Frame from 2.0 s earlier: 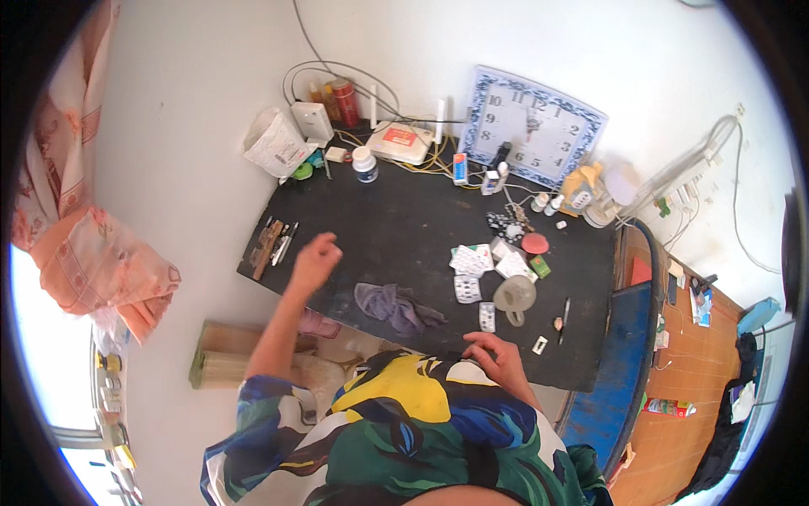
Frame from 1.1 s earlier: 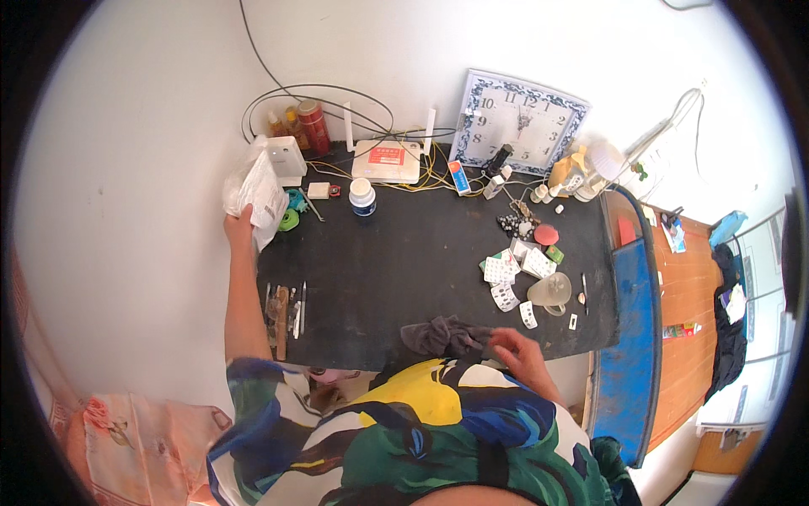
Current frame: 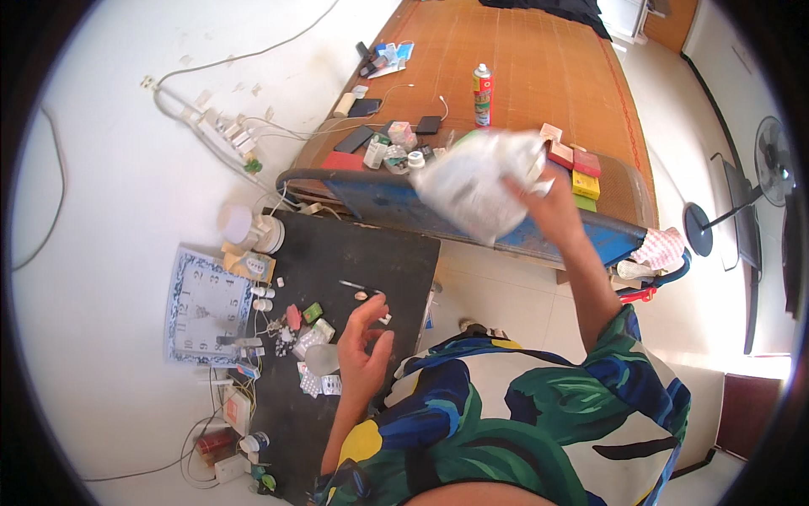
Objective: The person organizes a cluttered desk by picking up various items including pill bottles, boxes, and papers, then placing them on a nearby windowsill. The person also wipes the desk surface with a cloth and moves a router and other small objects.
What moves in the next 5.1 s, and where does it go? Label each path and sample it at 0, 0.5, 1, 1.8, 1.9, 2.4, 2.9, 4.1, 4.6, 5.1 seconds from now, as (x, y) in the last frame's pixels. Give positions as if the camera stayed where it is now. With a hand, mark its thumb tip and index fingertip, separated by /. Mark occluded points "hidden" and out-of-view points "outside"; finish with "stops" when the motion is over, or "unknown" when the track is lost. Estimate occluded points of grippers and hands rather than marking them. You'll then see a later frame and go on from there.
white plastic mailer bag: (480, 181) (530, 140) (528, 174) hidden hidden hidden hidden hidden hidden (546, 179)
green and white plug-in device: (267, 483) (267, 483) (267, 483) (267, 483) (267, 483) (267, 483) (275, 473) (304, 466) (327, 454) (327, 440)
teal plug-in device: (258, 471) (258, 471) (258, 471) (258, 471) (258, 471) (258, 471) (258, 471) (310, 474) (330, 452) (335, 420)
left hand: (388, 335)/(380, 305) (387, 332)/(386, 315) (387, 339)/(386, 325) (295, 440)/(287, 433) (286, 464)/(278, 459) (282, 493)/(276, 494) (285, 474)/(272, 475) (305, 469)/(301, 462) (321, 460)/(321, 448) (322, 456)/(319, 416)
right hand: (501, 187)/(502, 171) (537, 143)/(537, 145) (537, 181)/(542, 183) (485, 141)/(492, 116) (416, 176)/(413, 148) (340, 417)/(322, 406) (369, 428)/(354, 417) (347, 440)/(340, 431) (313, 444)/(324, 442) (329, 410)/(323, 405)

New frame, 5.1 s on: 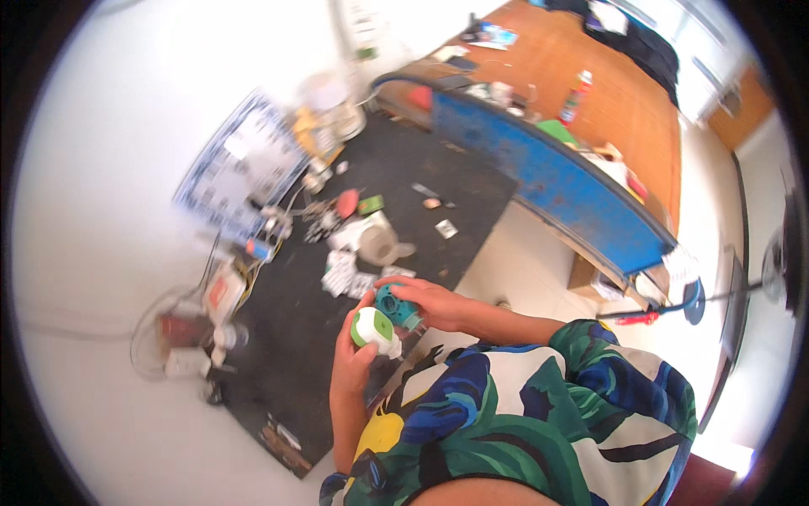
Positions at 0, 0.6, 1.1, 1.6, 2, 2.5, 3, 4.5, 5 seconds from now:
green and white plug-in device: (373, 330) (596, 223) (645, 210) (628, 222) (618, 227) (656, 217) hidden hidden hidden
teal plug-in device: (396, 305) (622, 231) hidden hidden hidden hidden hidden hidden hidden
left hand: (375, 344)/(370, 300) (608, 233)/(602, 209) (648, 222)/(658, 188) (628, 221)/(620, 192) (626, 242)/(613, 218) (587, 304)/(570, 286) (519, 412)/(496, 407) (375, 388)/(359, 377) (336, 420)/(321, 415)
right hand: (394, 291)/(377, 289) (626, 221)/(605, 209) (662, 201)/(649, 193) (634, 226)/(639, 207) (624, 231)/(624, 208) (624, 143)/(618, 136) (517, 386)/(504, 383) (379, 327)/(390, 332) (382, 308)/(386, 322)

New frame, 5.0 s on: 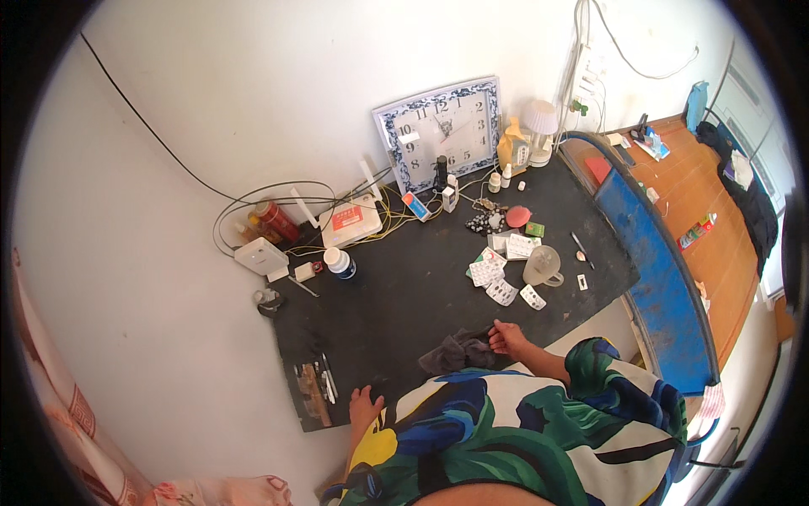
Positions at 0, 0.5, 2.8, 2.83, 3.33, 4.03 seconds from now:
right hand: (495, 320)/(490, 334) (497, 318)/(492, 332) (466, 183)/(473, 156) (463, 174)/(471, 147) (472, 148)/(483, 131) (460, 117)/(471, 110)

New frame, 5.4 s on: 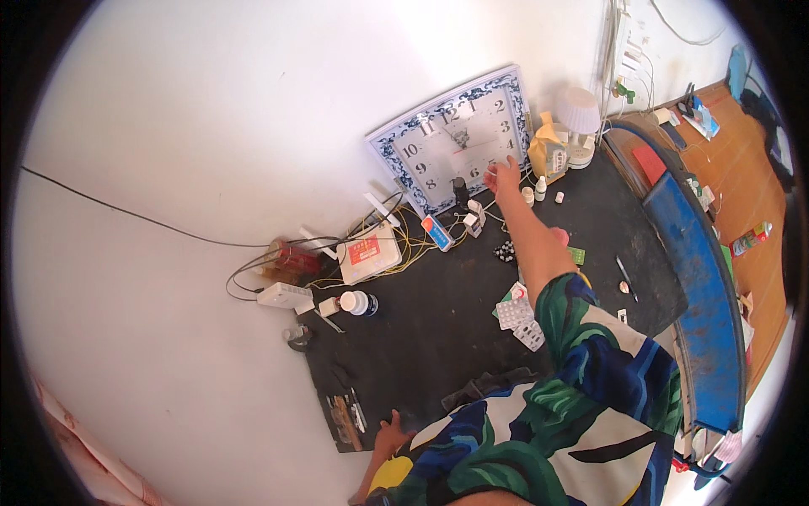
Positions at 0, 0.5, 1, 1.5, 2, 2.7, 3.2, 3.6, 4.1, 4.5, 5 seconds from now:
silver and black metal gadget: (298, 338) (298, 338) (298, 338) (306, 339) (342, 377) (754, 322) (728, 295) (714, 282) hidden hidden hidden
left hand: (416, 435)/(390, 411) (418, 433)/(395, 412) (310, 363)/(292, 354) (306, 338)/(295, 335) (342, 386)/(330, 376) (629, 420)/(649, 381) (597, 416)/(605, 386) (584, 415)/(587, 386) (593, 413)/(593, 386) (534, 427)/(528, 403) (409, 444)/(402, 432)
right hand: (492, 167)/(504, 158) (421, 317)/(417, 322) (450, 351)/(453, 360) (454, 350)/(456, 362) (392, 361)/(389, 346) (766, 322)/(759, 304) (739, 281)/(733, 288) (732, 279)/(725, 285) (750, 269)/(748, 264) (673, 277)/(667, 258) (491, 415)/(467, 396)

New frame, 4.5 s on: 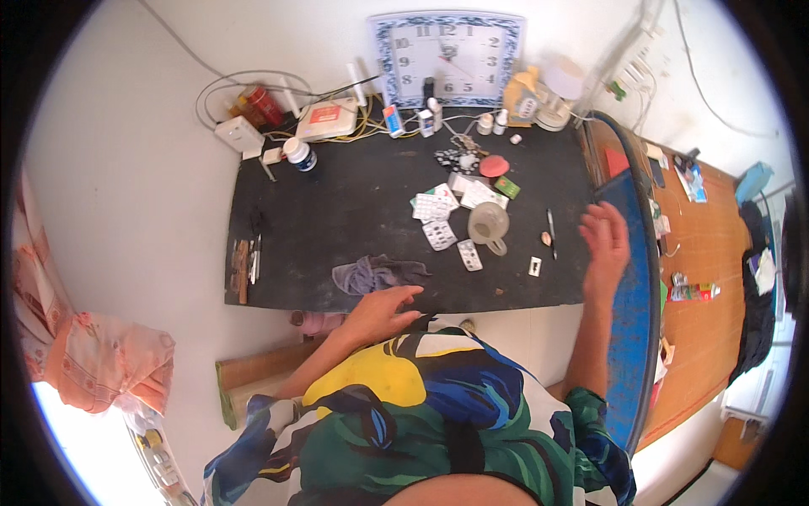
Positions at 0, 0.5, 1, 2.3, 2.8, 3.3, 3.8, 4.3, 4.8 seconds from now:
gray-purple cloth: (377, 275) (370, 279) (368, 252) (305, 159) (334, 208) (317, 169) (282, 152) (299, 174) (271, 148)
white pill bottle with blue label: (300, 154) (300, 154) (300, 154) (283, 219) (296, 239) stops
cream lighter with red top: (274, 156) (274, 156) (274, 156) (274, 156) (274, 156) (286, 160) (241, 210) (244, 231) (239, 229)
left hand: (415, 315)/(418, 289) (293, 304)/(291, 290) (291, 299)/(289, 287) (284, 236)/(280, 212) (290, 242)/(292, 215) (282, 171)/(285, 155) (245, 225)/(240, 207) (251, 245)/(243, 228) (246, 242)/(238, 226)
right hand: (602, 221)/(601, 206) (379, 302)/(364, 270) (380, 247)/(366, 236) (309, 160)/(307, 146) (347, 202)/(337, 195) (320, 182)/(315, 170) (286, 152)/(279, 145) (306, 178)/(297, 172) (278, 154)/(273, 147)

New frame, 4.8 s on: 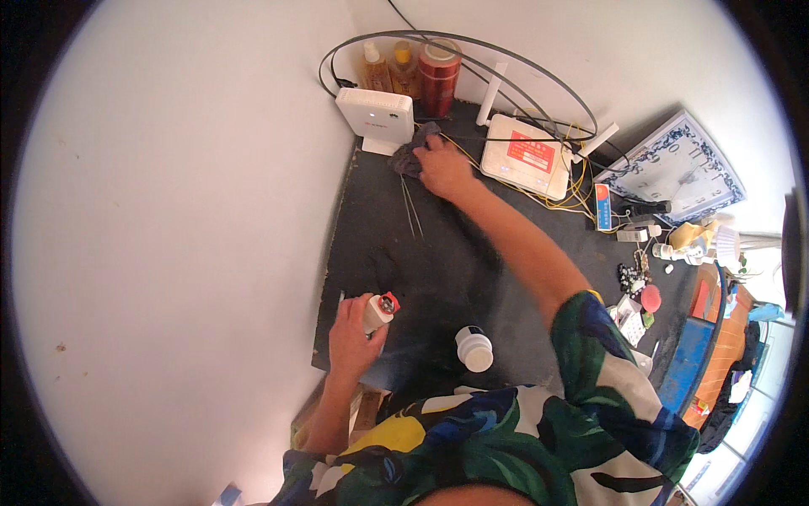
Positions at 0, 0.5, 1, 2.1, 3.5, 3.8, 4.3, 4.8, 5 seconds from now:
gray-purple cloth: (415, 151) (465, 234) (414, 150) (426, 187) (427, 176) (419, 179) (417, 163) (455, 232) (428, 177)
cream lighter with red top: (379, 311) (386, 316) (406, 312) (412, 322) (416, 332) stops
long metal tweezers: (412, 207) (428, 282) stops
left hand: (384, 326)/(370, 297) (389, 331)/(377, 302) (407, 327)/(396, 298) (411, 338)/(401, 308) (417, 348)/(407, 320) stops
right hand: (432, 170)/(422, 153) (479, 246)/(471, 230) (417, 174)/(412, 156) (442, 208)/(416, 183) (446, 187)/(428, 170) (427, 197)/(413, 182) (436, 176)/(420, 162) (472, 237)/(455, 225) (445, 183)/(429, 171)

